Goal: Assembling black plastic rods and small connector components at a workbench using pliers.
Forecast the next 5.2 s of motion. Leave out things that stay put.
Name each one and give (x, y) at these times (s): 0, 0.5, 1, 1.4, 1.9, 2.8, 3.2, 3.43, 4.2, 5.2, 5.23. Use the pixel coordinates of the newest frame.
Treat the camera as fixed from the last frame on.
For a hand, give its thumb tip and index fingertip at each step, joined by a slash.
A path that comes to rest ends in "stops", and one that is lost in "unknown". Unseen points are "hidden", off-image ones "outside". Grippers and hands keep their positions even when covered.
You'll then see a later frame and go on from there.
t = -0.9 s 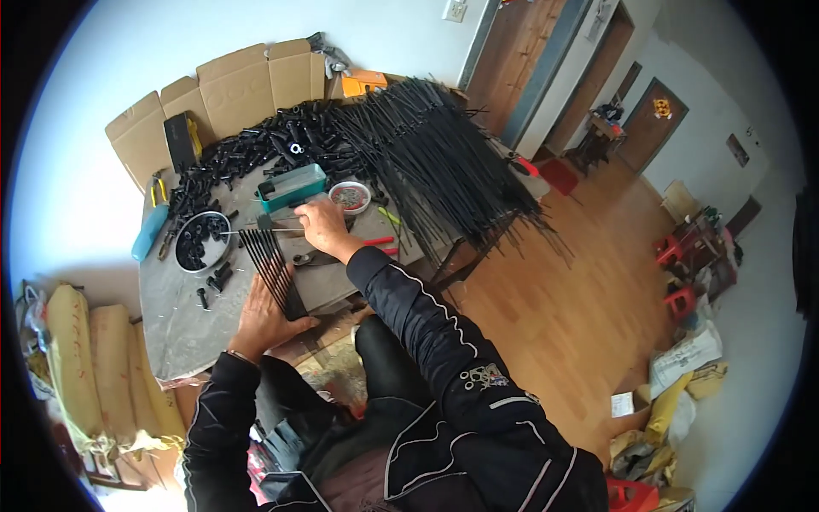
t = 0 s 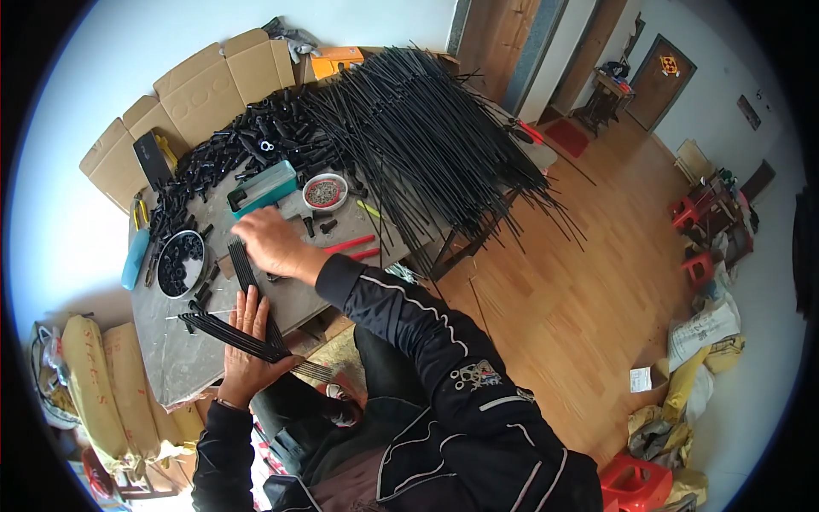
bundle of black hinged rods: (256, 330) (254, 336) (260, 350) (264, 354) stops
right hand: (248, 243)/(242, 236) (232, 255)/(231, 250) (229, 258)/(234, 257) (225, 259)/(230, 257) (227, 258)/(233, 255) (224, 258)/(229, 254) stops

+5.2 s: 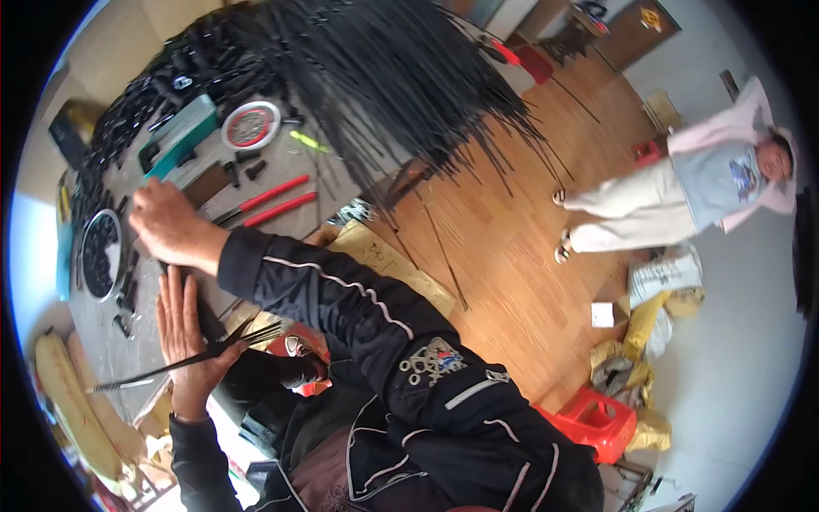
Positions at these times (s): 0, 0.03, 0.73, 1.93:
bundle of black hinged rods: (211, 346) (210, 346) (212, 288) hidden
right hand: (145, 230)/(147, 224) (144, 231)/(146, 226) (163, 132)/(164, 130) (187, 180)/(184, 181)

